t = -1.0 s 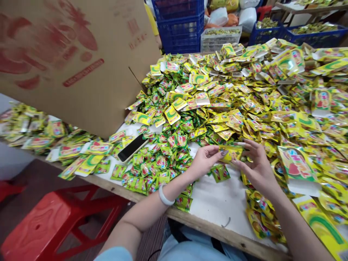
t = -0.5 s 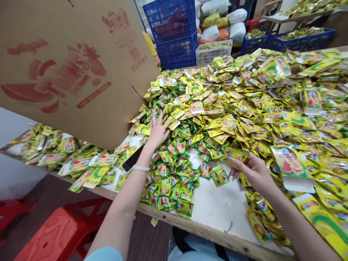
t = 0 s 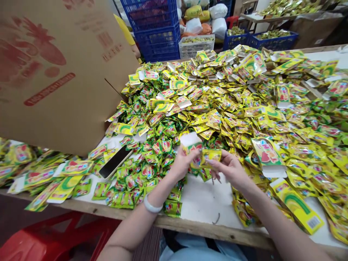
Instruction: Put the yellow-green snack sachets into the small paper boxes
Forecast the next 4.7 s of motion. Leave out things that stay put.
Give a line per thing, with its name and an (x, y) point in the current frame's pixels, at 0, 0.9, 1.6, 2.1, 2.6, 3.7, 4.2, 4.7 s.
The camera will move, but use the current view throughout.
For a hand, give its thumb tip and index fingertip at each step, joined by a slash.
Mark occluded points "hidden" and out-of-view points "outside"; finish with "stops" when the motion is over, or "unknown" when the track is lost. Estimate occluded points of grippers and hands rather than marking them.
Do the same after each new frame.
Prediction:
yellow snack sachets: hidden hidden hidden hidden hidden (204, 159) (212, 157) (208, 162)
right hand: (211, 161)/(211, 159) (211, 167)/(206, 165) (211, 174)/(208, 170) unknown

